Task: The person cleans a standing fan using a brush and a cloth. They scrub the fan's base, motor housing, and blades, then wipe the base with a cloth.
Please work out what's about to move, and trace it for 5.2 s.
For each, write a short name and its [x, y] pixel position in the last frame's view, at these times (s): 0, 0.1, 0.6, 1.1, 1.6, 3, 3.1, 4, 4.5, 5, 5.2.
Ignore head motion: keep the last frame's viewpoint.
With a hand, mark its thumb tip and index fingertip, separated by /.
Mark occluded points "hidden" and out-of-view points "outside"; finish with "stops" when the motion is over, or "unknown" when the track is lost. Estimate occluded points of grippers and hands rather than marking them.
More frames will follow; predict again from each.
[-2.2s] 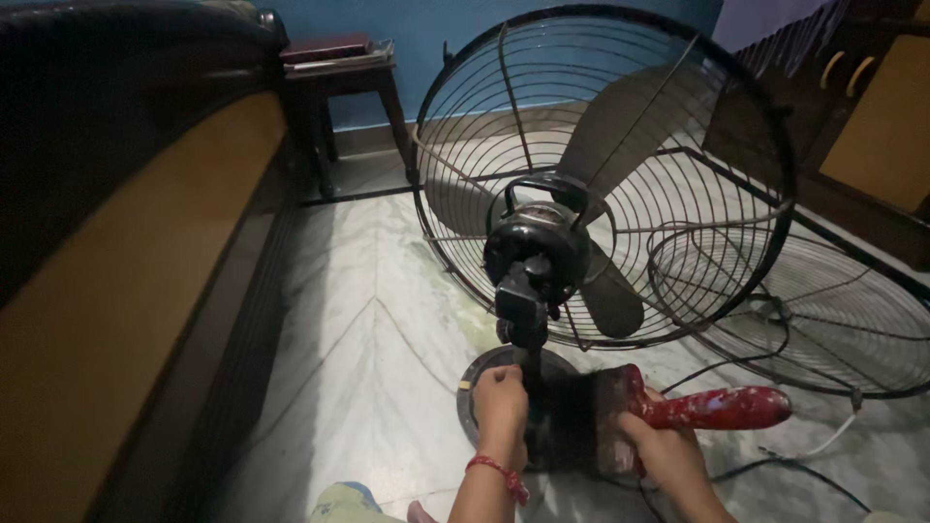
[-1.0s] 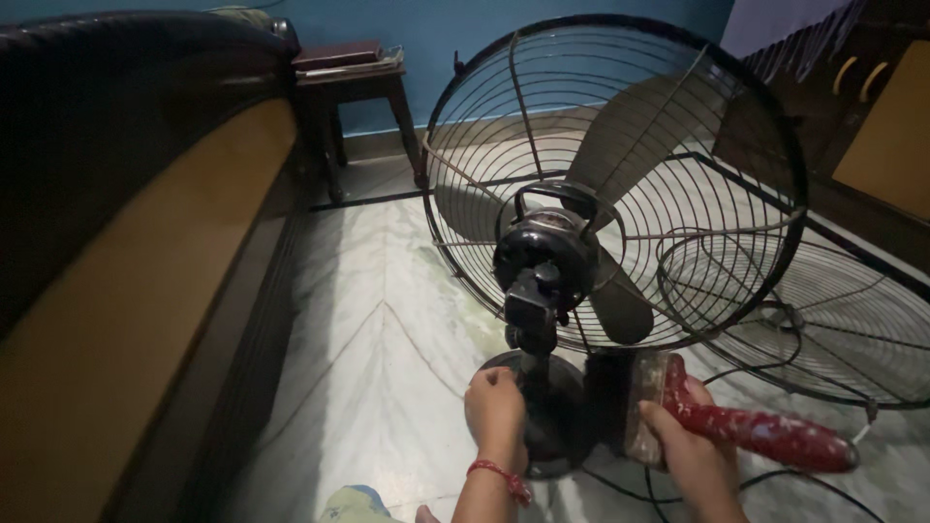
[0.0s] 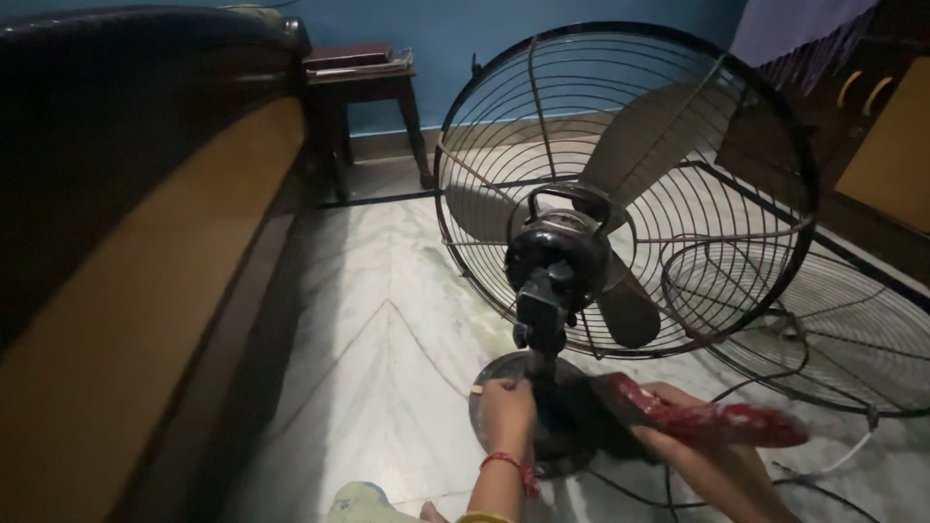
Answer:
red-handled paint brush: [651, 414] [652, 412] [650, 422] [634, 412] [663, 392] [680, 367] [687, 366] [667, 398] [673, 403] [711, 404] [700, 396]
left hand: [526, 377]/[513, 381] [533, 386]/[517, 394] [531, 374]/[519, 405] [533, 376]/[528, 401] [533, 362]/[534, 368] [543, 365]/[542, 365] [546, 362]/[546, 358] [519, 346]/[517, 344] [520, 338]/[520, 345] [509, 326]/[526, 342] [512, 328]/[523, 330]
right hand: [630, 427]/[632, 405] [624, 423]/[627, 401] [619, 432]/[627, 407] [613, 434]/[601, 400] [622, 393]/[628, 364] [636, 356]/[645, 342] [641, 352]/[652, 340] [619, 390]/[632, 358] [631, 398]/[638, 372] [667, 385]/[679, 361] [671, 383]/[669, 367]

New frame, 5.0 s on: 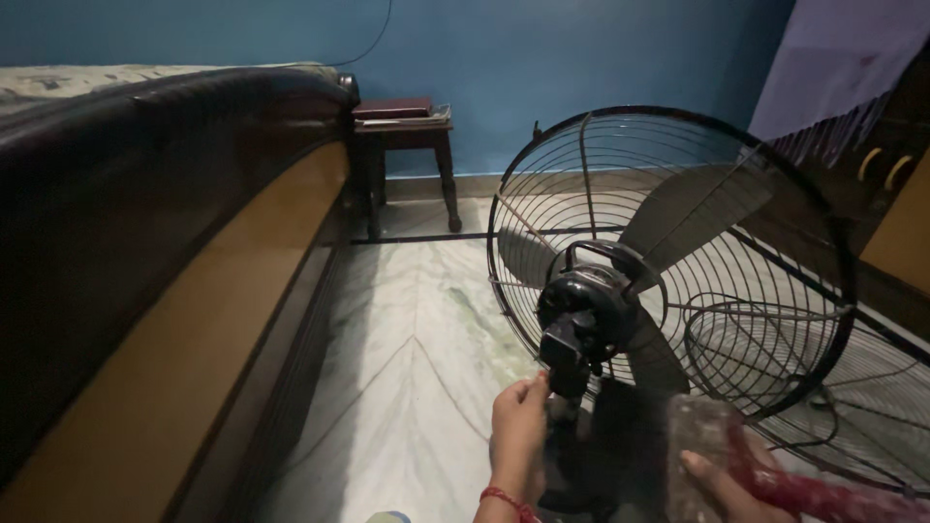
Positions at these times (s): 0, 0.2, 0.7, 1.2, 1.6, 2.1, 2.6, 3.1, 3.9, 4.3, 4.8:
red-handled paint brush: [744, 471] [732, 462] [736, 457] [677, 456] [663, 459] [660, 460] [702, 448] [726, 432] [717, 433] [749, 383] [765, 351]
left hand: [540, 375]/[556, 393] [543, 377]/[553, 380] [538, 373]/[551, 388] [523, 380]/[528, 388] [523, 381]/[529, 390] [543, 385]/[546, 395] [537, 384]/[562, 381] [550, 383]/[564, 389] [592, 369]/[542, 349] stops
right hand: [697, 447]/[710, 422] [703, 446]/[699, 428] [695, 440]/[709, 415] [640, 447]/[639, 436] [626, 453]/[642, 435] [619, 451]/[636, 433] [664, 429]/[681, 404] [690, 418]/[707, 397] [684, 427]/[699, 394] [727, 386]/[732, 358] [723, 352]/[732, 327]

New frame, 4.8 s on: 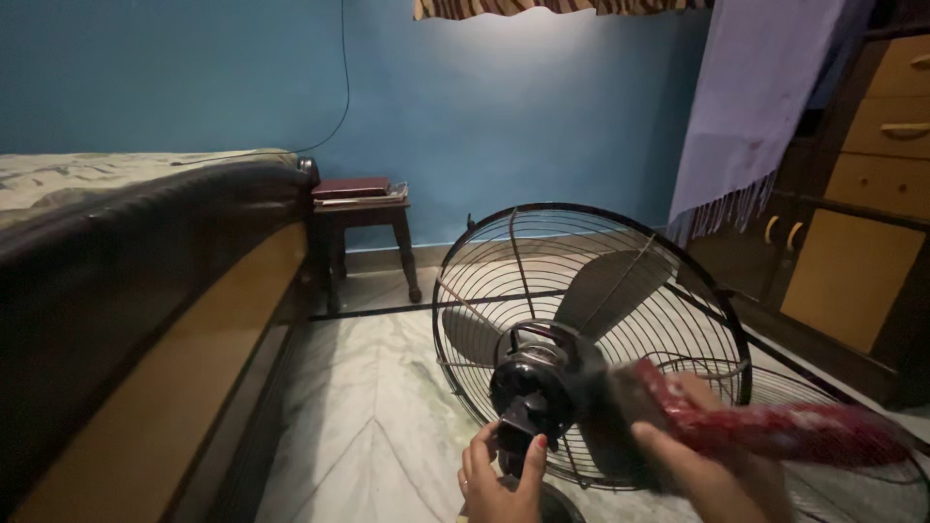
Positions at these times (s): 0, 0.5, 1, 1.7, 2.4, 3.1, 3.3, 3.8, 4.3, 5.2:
red-handled paint brush: [680, 421] [690, 397] [621, 302] [625, 243] [624, 282] [610, 341] [634, 342] [668, 366] [696, 456] outside
left hand: [543, 446]/[497, 425] [546, 425]/[504, 401] [544, 431]/[505, 404] [541, 434]/[493, 401] [536, 434]/[495, 401] [527, 431]/[496, 414] [530, 433]/[507, 422] [531, 431]/[512, 420] [532, 430]/[513, 419] [525, 435]/[505, 419]
right hand: [645, 425]/[653, 399] [647, 411]/[651, 375] [587, 331]/[583, 306] [578, 256]/[597, 233] [594, 310]/[594, 273] [577, 378]/[579, 349] [608, 388]/[606, 360] [621, 396]/[619, 330] [642, 454]/[669, 426] [632, 522]/[648, 496]

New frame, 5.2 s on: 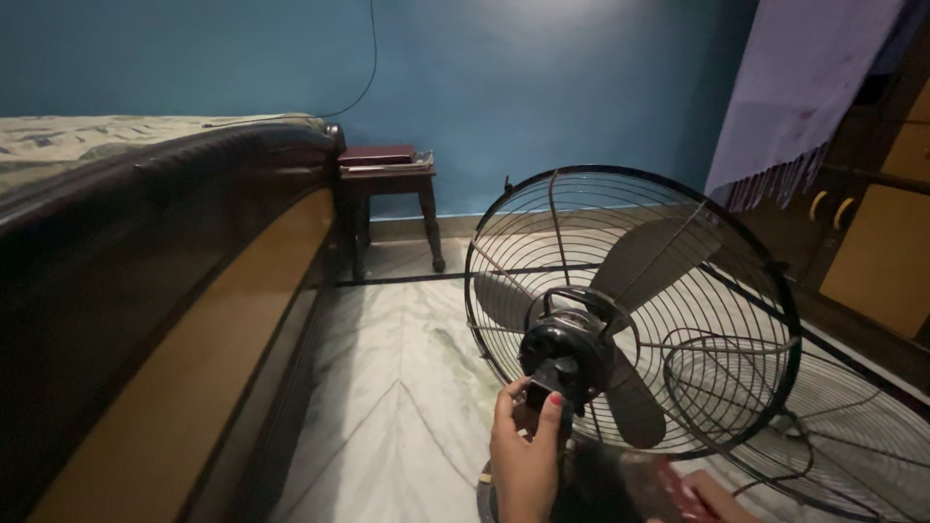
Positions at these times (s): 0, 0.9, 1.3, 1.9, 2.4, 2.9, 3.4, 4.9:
red-handled paint brush: [677, 497] [714, 473] [666, 485] [693, 454] [690, 436] [721, 382] [745, 386] [733, 421]
black standing fan: [570, 347] [572, 343] [572, 347] [573, 348] [571, 348] [571, 348] [580, 353] [592, 342]
left hand: [552, 397]/[531, 381] [569, 400]/[525, 375] [574, 415]/[524, 379] [583, 418]/[533, 384] [578, 419]/[529, 389] [580, 427]/[539, 403] [599, 417]/[554, 396] [641, 333]/[610, 303]
right hand: [655, 486]/[672, 462] [686, 461]/[711, 442] [672, 477]/[694, 453] [680, 470]/[703, 437] [676, 453]/[699, 430] [702, 392]/[726, 377] [749, 384]/[767, 368] [713, 435]/[723, 389]

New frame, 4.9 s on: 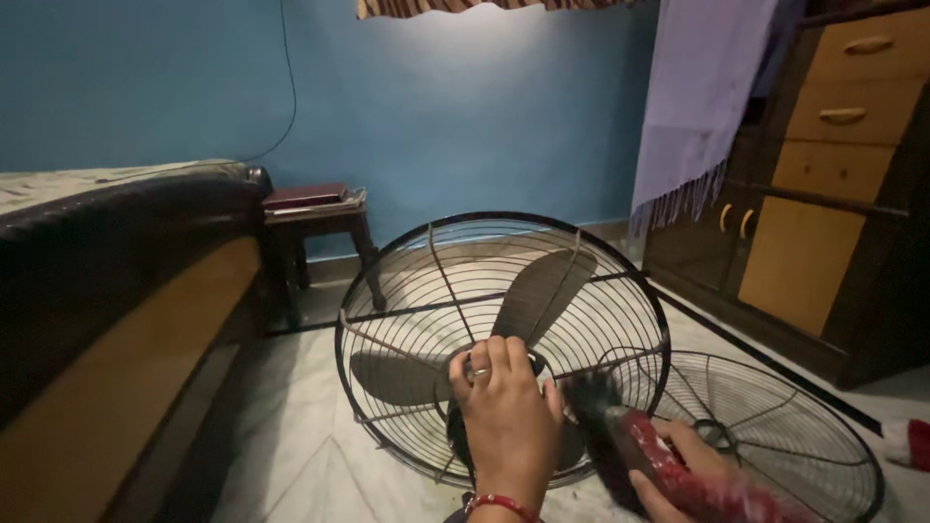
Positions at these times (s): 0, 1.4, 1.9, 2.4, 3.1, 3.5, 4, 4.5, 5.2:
red-handled paint brush: [654, 455] [698, 431] [664, 472] [755, 441] [700, 461] [713, 459] [744, 469] [754, 464] [723, 461]
left hand: [550, 378]/[517, 349] [554, 382]/[519, 351] [555, 386]/[523, 353] [554, 378]/[554, 369] [554, 373]/[556, 366] [553, 376]/[556, 368] [555, 374]/[558, 368] [556, 377]/[556, 368] [550, 373]/[549, 360]
right hand: [636, 472]/[642, 421] [668, 435]/[681, 417] [644, 483]/[656, 442] [734, 445]/[748, 419] [684, 471]/[686, 451] [694, 471]/[701, 446] [703, 462]/[734, 431] [709, 460]/[735, 429] [699, 483]/[720, 438]

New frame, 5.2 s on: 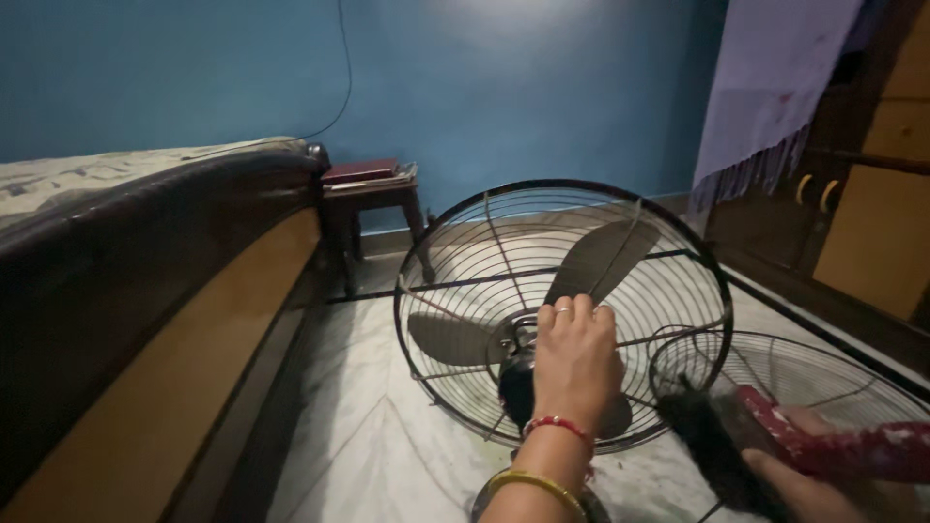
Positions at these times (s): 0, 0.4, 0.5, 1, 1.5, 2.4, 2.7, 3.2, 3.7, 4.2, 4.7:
red-handled paint brush: [785, 443] [885, 376] [861, 402] [852, 412] [776, 456] [760, 445] [746, 447] [764, 446] [712, 426] [660, 470] [694, 458]
left hand: [602, 342]/[602, 329] [604, 346]/[605, 330] [606, 349]/[604, 329] [606, 342]/[605, 330] [608, 348]/[604, 329] [596, 346]/[601, 330] [590, 351]/[599, 333] [595, 342]/[604, 331] [602, 335]/[608, 326] [596, 330]/[605, 323] [584, 326]/[594, 292]
right hand: [756, 464]/[783, 420] [820, 384]/[856, 364] [801, 397]/[838, 380] [803, 417]/[824, 410] [741, 453]/[763, 427] [746, 463]/[744, 431] [720, 456]/[726, 417] [735, 449]/[741, 421] [694, 436]/[711, 411] [645, 479]/[656, 443] [658, 453]/[678, 420]

